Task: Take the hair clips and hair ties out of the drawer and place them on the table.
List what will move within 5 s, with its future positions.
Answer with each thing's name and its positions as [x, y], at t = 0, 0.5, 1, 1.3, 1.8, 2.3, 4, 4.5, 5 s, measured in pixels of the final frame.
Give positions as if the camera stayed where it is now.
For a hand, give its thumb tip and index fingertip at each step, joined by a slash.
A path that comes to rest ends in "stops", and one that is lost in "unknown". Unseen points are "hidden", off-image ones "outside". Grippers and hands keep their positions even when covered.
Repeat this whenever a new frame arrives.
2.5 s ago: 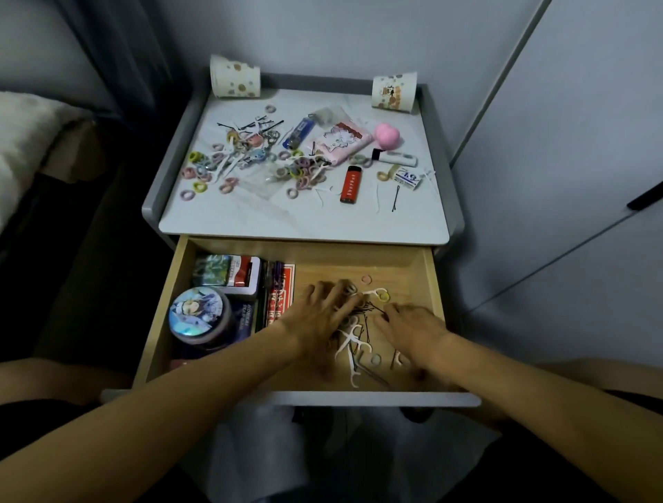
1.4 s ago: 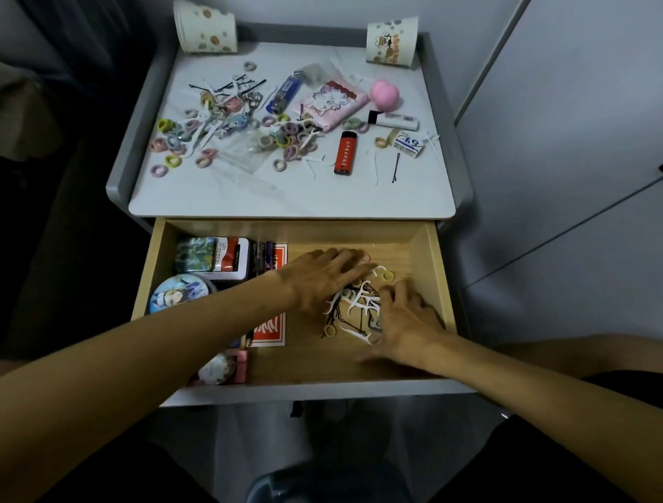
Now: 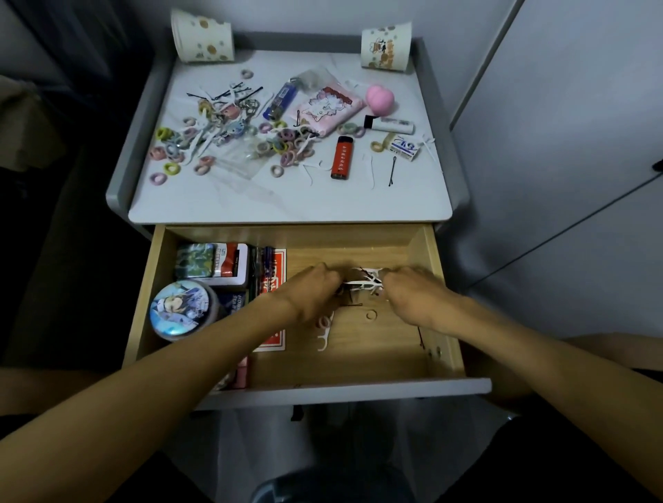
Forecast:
red lighter: [342, 157] [342, 157] [342, 157] [342, 157] [344, 148] [331, 132] [323, 143] stops
bunch of bobby pins and hair ties: [345, 287] [323, 235] [240, 162] [249, 162] [242, 176] stops
bunch of floss picks and bobby pins: [370, 280] [373, 223] [336, 169] [354, 167] [375, 171] stops
left hand: [338, 293]/[354, 276] [317, 249]/[318, 251] [233, 176]/[233, 178] [233, 161]/[236, 151] [350, 197]/[358, 161] [353, 184]/[350, 143] [355, 324]/[370, 288] [399, 318]/[413, 303] [368, 318]/[380, 309]
right hand: [391, 286]/[383, 284] [372, 230]/[371, 240] [369, 164]/[350, 160] [368, 161]/[353, 162] [382, 152]/[368, 156] [391, 145]/[380, 143] [406, 277]/[399, 284] [428, 251]/[415, 260] [406, 311]/[405, 304]

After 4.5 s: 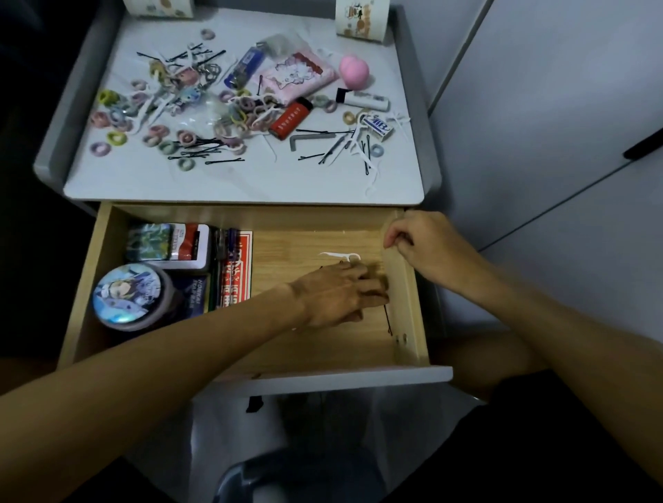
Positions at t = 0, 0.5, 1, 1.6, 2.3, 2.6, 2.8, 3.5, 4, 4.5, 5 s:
small bunch of hair ties and floss pick: [296, 322] [297, 323] [305, 306] [306, 295] [314, 283] [301, 273] [284, 278] [277, 292] [280, 290] [230, 212] [150, 128]
small bunch of bobby pins and floss pick: [343, 258] [343, 258] [343, 258] [328, 276] [330, 288] [329, 295] [328, 297] [320, 307] [329, 279] [294, 218] [251, 152]
left hand: [366, 305]/[381, 290] [334, 306]/[347, 296] [300, 314]/[296, 275] [311, 312]/[310, 252] [301, 283]/[304, 279] [298, 283]/[297, 274] [283, 278]/[285, 272] [278, 289]/[281, 283] [282, 283]/[285, 279] [232, 226]/[230, 221] [140, 133]/[150, 132]
right hand: [397, 237]/[384, 246] [374, 298]/[374, 291] [365, 307]/[363, 309] [328, 310]/[329, 254] [347, 277]/[344, 272] [344, 290]/[338, 289] [342, 295]/[314, 280] [338, 297]/[335, 296] [328, 278]/[326, 283] [287, 218]/[287, 223] [277, 142]/[252, 137]

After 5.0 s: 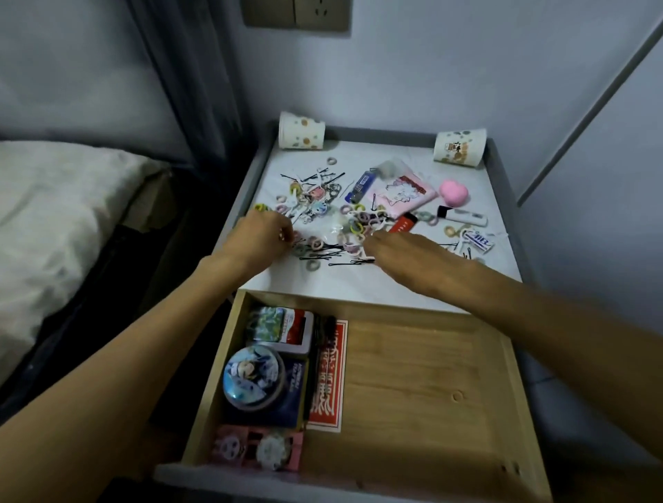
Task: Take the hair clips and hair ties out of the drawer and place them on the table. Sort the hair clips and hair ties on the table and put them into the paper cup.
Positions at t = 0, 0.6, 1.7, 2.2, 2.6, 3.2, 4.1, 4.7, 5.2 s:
red lighter: [403, 224] [403, 224] [398, 234] [409, 204] [452, 204] [420, 180] [397, 313] [357, 367] [362, 406]
blue lighter: [360, 187] [360, 187] [360, 187] [370, 177] [369, 168] [340, 215] [337, 295] [324, 307] [358, 333]
white lighter: [462, 216] [462, 216] hidden hidden [449, 214] [420, 248] [354, 323] [339, 331] [360, 364]
left hand: [282, 239]/[289, 238] [346, 288]/[346, 275] [335, 213]/[338, 215] [365, 181]/[357, 168] [362, 177]/[373, 148] [365, 240]/[372, 204] [374, 312]/[372, 317] [366, 332]/[356, 324] [385, 373]/[392, 331]
right hand: [390, 253]/[369, 247] [442, 381]/[421, 371] [405, 225]/[393, 219] [408, 206]/[405, 201] [454, 213]/[456, 202] [424, 193]/[425, 177] [387, 285]/[372, 305] [361, 346]/[364, 308] [346, 337]/[350, 323]

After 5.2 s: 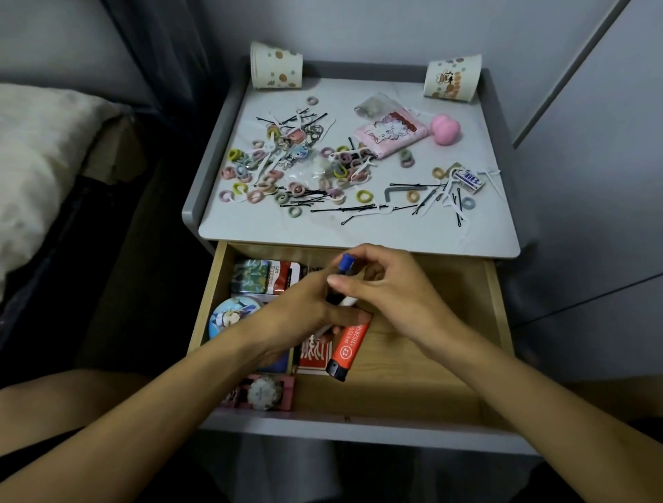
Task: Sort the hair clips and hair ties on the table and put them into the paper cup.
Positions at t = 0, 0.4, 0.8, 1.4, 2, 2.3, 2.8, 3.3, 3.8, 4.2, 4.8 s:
red lighter: [348, 347] [328, 343] [264, 273] [245, 255] [251, 263] [257, 270] [284, 292] [296, 323] [292, 314] [293, 307] [345, 294]
blue lighter: [341, 276] [396, 241] [352, 308] [340, 291] [329, 292] [328, 292] hidden hidden hidden [315, 293] [315, 293]
white lighter: [344, 307] [327, 296] [232, 241] [204, 234] [214, 241] [221, 246] [258, 266] [284, 279] [281, 270] [272, 265] [257, 244]
left hand: [369, 313]/[376, 272] [342, 315]/[322, 294] [263, 247]/[231, 239] [236, 230]/[205, 226] [245, 238]/[215, 236] [254, 244]/[221, 239] [288, 261]/[262, 258] [313, 298]/[291, 274] [307, 288]/[296, 262] [301, 280]/[301, 251] [265, 235]/[282, 252]
right hand: [326, 278]/[331, 265] [390, 213]/[379, 217] [341, 310]/[340, 323] [330, 281]/[329, 287] [327, 288]/[333, 285] [325, 288]/[333, 284] [274, 290]/[294, 259] [298, 275]/[289, 277] [302, 271]/[297, 275] [294, 297]/[302, 267] [342, 294]/[342, 300]

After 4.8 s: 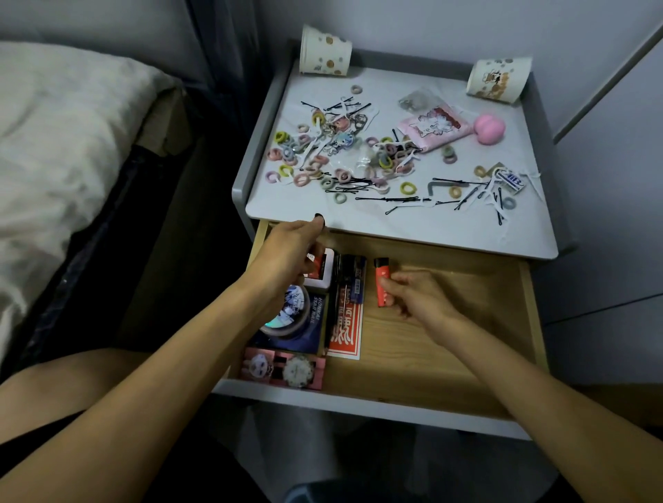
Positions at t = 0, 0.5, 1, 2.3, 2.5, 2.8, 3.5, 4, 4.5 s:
white lighter: [316, 225] [318, 234] [315, 246] [386, 282] stops
metal hex key: [445, 185] [445, 185] [445, 185] [445, 185] [445, 185] [445, 185] [445, 185] [428, 182] hidden
left hand: [320, 217]/[333, 236] [314, 221]/[332, 239] [317, 225]/[336, 242] [298, 249]/[279, 248] [301, 246]/[281, 245] [303, 245]/[282, 246] [342, 234]/[332, 233] [333, 150]/[331, 142] [316, 141]/[321, 138]
right hand: [379, 282]/[378, 288] [373, 274]/[377, 282] [371, 277]/[375, 282] [382, 281]/[388, 276] [383, 279]/[390, 279] [374, 276]/[388, 269] [403, 244]/[399, 241] [434, 179]/[437, 176] [442, 143]/[409, 120]

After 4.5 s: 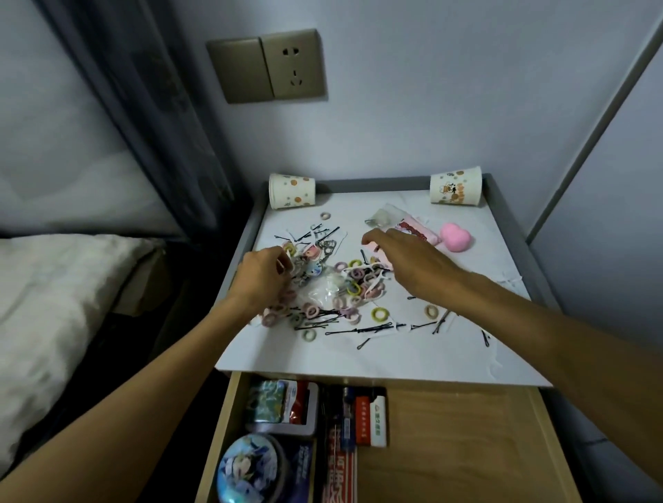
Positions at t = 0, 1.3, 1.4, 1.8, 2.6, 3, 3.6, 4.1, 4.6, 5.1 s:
metal hex key: hidden [347, 221] [343, 233] [373, 322] [375, 344] [377, 356] [372, 372] [368, 370] [368, 374] [381, 372]
thin silver metal tool: hidden [295, 227] [305, 243] [344, 336] [360, 378] [379, 396] [367, 377] [364, 376] [366, 381] [378, 379]
left hand: [283, 275]/[288, 272] [287, 233]/[285, 220] [310, 247]/[308, 232] [339, 322]/[340, 331] [338, 361]/[347, 358] [358, 375]/[368, 371] [350, 364]/[359, 363] [350, 357]/[360, 364] [354, 365]/[359, 368] [354, 360]/[358, 362]
right hand: [404, 262]/[367, 245] [324, 236]/[323, 219] [320, 245]/[317, 235] [344, 335]/[358, 332] [366, 340]/[374, 365] [383, 354]/[368, 307] [380, 367]/[383, 370] [382, 376]/[382, 380] [377, 381]/[378, 384] [484, 291]/[490, 269]

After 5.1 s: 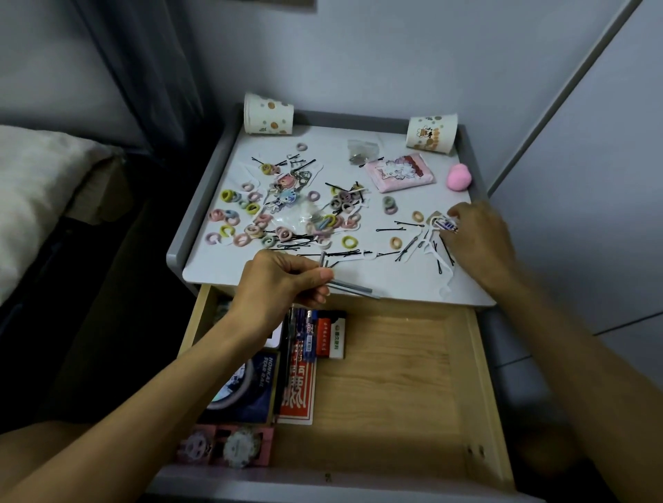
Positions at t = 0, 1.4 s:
eraser in printed sleeve: [445, 223] [379, 263]
metal hex key: [350, 286] [348, 304]
thin silver metal tool: [347, 290] [346, 309]
left hand: [327, 273]/[329, 277] [326, 291]/[328, 297]
right hand: [446, 228]/[453, 210] [373, 248]/[367, 250]

